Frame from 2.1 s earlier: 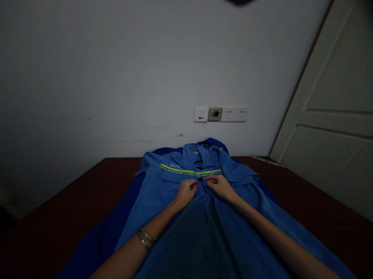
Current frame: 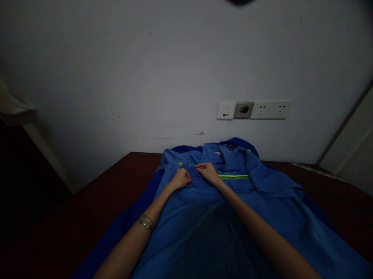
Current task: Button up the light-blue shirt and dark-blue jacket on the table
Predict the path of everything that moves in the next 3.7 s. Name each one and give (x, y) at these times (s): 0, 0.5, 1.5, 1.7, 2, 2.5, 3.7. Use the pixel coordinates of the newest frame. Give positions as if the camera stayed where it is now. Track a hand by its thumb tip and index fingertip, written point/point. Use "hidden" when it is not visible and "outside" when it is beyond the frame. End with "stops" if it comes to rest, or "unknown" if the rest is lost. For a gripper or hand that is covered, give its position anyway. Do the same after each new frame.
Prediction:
left hand: (191, 181)/(191, 183) (192, 174)/(192, 175) (190, 175)/(191, 176) (190, 175)/(190, 177) (190, 175)/(191, 176) (191, 174)/(192, 176) (190, 173)/(193, 174)

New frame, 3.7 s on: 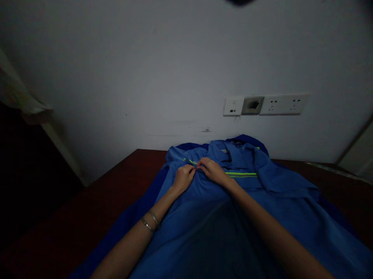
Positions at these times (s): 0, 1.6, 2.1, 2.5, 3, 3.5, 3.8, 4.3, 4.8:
right hand: (199, 167)/(198, 168) (200, 170)/(198, 170) (201, 169)/(198, 168) (201, 168)/(199, 169) (199, 167)/(199, 166) (200, 170)/(192, 165) (201, 169)/(193, 163) (199, 169)/(198, 161) (235, 147)/(231, 146)

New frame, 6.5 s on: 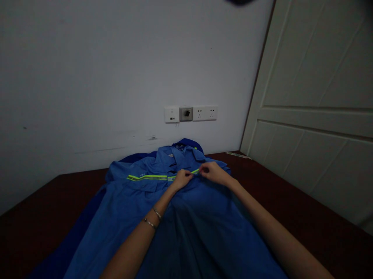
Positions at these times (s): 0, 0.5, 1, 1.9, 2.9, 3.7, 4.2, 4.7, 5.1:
left hand: (192, 176)/(195, 177) (190, 169)/(193, 171) (191, 171)/(193, 171) (193, 168)/(195, 168) (189, 171)/(191, 171) (191, 173)/(193, 174) stops
right hand: (204, 172)/(200, 173) (198, 180)/(198, 182) (196, 178)/(196, 179) (197, 174)/(198, 175) (197, 175)/(198, 176) (197, 174)/(196, 175) (198, 174)/(197, 177) (197, 174)/(196, 176) (200, 167)/(205, 176)

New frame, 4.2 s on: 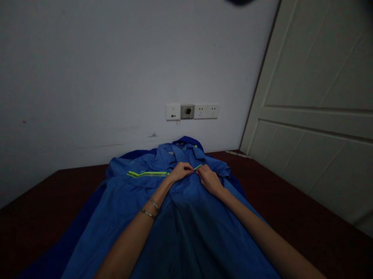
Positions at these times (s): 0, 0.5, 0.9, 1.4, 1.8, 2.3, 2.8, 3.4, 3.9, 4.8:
right hand: (198, 172)/(197, 175) (197, 172)/(196, 174) (200, 166)/(204, 174) (197, 172)/(198, 172) (197, 174)/(196, 175) (199, 174)/(196, 175) (199, 175)/(195, 174) (198, 175)/(195, 173) (198, 174)/(195, 172) (201, 177)/(197, 175)

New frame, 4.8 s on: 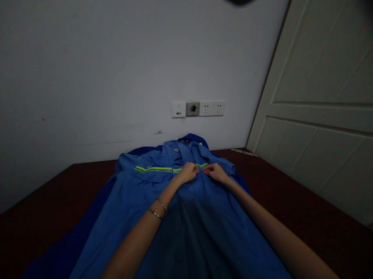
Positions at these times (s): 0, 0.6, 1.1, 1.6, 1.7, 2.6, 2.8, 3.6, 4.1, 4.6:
light-blue shirt with neon stripe: (178, 200) (176, 208) (176, 218) (179, 219) (179, 219) (180, 221) (180, 221) (177, 219) stops
left hand: (197, 172)/(199, 174) (180, 165)/(180, 168) (175, 183)/(174, 188) (176, 184)/(175, 183) (176, 185)/(175, 183) (174, 188)/(176, 185) stops
right hand: (206, 173)/(202, 171) (195, 177)/(189, 177) (177, 190)/(179, 188) (185, 178)/(182, 179) (185, 177)/(182, 177) (181, 185)/(180, 181) (182, 184)/(181, 181) (180, 183)/(176, 178) (179, 188)/(175, 183) (178, 189)/(174, 184)

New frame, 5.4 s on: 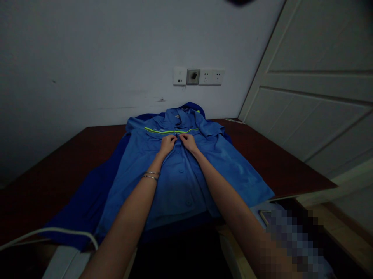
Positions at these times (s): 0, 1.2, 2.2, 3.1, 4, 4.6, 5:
left hand: (176, 139)/(178, 139) (176, 139)/(177, 140) (175, 139)/(178, 139) (177, 139)/(175, 141) (176, 141)/(177, 144) (171, 136)/(173, 136) (172, 129)/(175, 131)
right hand: (180, 136)/(177, 137) (182, 137)/(179, 135) (180, 137)/(176, 130) (180, 137)/(173, 128) (179, 137)/(181, 132) (182, 135)/(182, 134) (186, 155)/(186, 154)

